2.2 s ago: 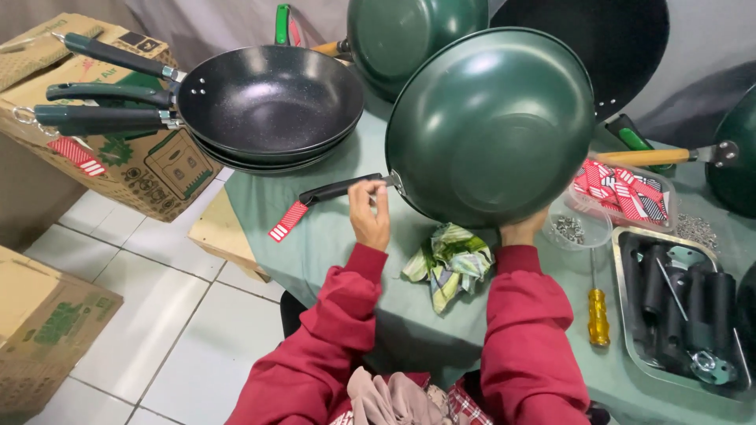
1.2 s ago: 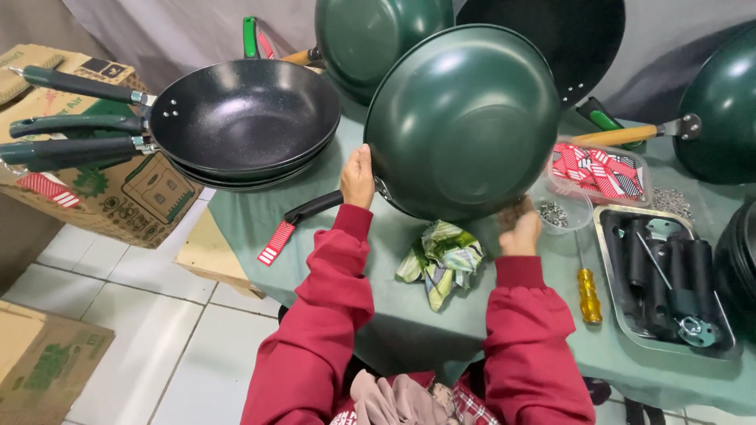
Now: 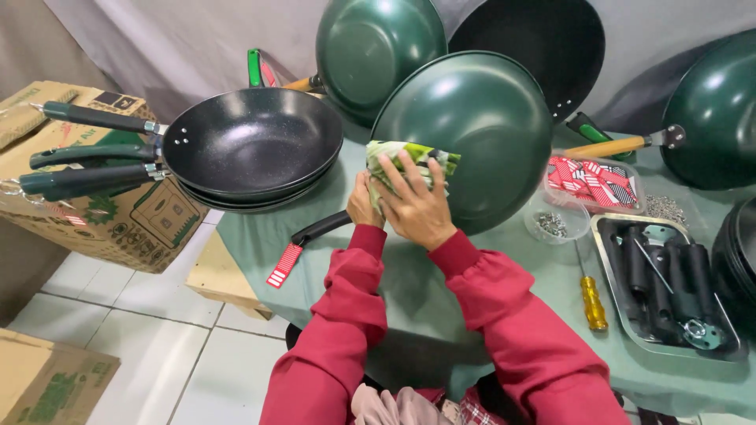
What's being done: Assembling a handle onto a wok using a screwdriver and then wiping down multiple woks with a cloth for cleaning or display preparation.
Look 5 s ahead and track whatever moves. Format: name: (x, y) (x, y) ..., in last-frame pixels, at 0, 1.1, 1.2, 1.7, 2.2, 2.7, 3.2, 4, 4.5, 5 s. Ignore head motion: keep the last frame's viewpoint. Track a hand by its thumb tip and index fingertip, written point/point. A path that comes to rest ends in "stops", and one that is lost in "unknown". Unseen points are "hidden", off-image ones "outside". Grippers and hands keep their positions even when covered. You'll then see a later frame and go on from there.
green and white patterned cloth: (408, 169) (543, 107) (531, 101) (547, 108) (522, 180) (459, 187) (440, 110) (442, 215) (530, 196) (511, 140)
right hand: (382, 193)/(373, 178) (534, 117)/(539, 98) (516, 116)/(519, 96) (547, 119)/(551, 104) (502, 193)/(508, 170) (430, 217)/(424, 196) (401, 144)/(397, 129) (427, 239)/(416, 230) (531, 193)/(544, 183) (480, 170)/(486, 143)

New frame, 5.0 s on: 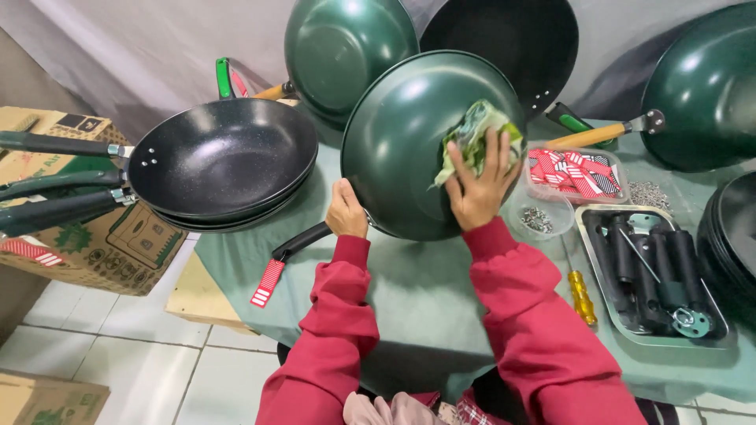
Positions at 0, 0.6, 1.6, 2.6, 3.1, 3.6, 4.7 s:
green and white patterned cloth: (478, 138) (461, 47) (435, 186) (462, 83) (457, 65) (539, 135) (496, 122)
left hand: (342, 181)/(348, 185) (342, 190)/(350, 189) (344, 190)/(348, 183) (345, 196)/(344, 184) (346, 194)/(348, 189) (345, 187)/(348, 184) (345, 179)/(347, 181)
right hand: (449, 170)/(454, 143) (441, 69)/(443, 72) (439, 205)/(419, 190) (421, 109)/(421, 88) (425, 87)/(426, 76) (530, 152)/(535, 132) (461, 152)/(466, 123)

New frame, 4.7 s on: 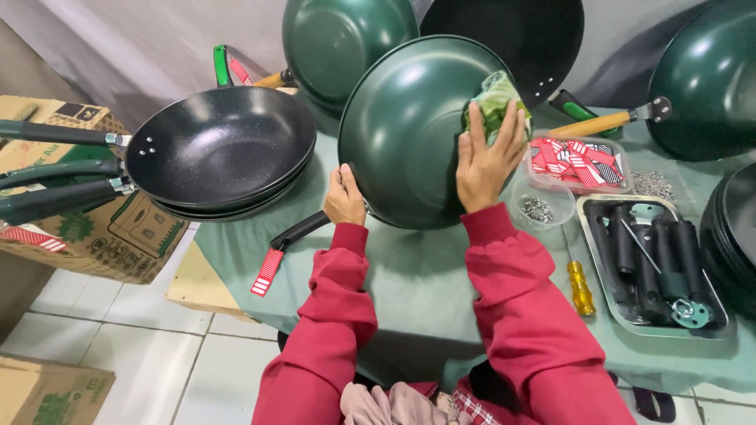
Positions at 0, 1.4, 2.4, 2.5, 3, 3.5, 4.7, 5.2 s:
green and white patterned cloth: (496, 109) (407, 134) (472, 201) (493, 197) (525, 83) (528, 111) (366, 116) (443, 112)
right hand: (461, 139)/(466, 109) (378, 178)/(369, 156) (451, 217)/(470, 194) (488, 196)/(504, 180) (516, 98)/(521, 82) (505, 127)/(518, 104) (341, 147)/(348, 142) (406, 142)/(405, 123)

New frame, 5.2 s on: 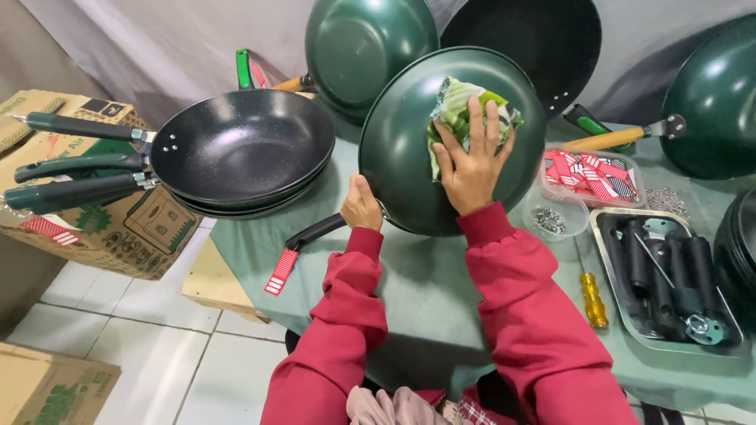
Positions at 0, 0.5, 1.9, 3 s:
green and white patterned cloth: (470, 119) (410, 82) (530, 179) (464, 98)
right hand: (432, 147)/(432, 129) (379, 109)/(386, 99) (524, 182)/(536, 165) (419, 125)/(427, 103)

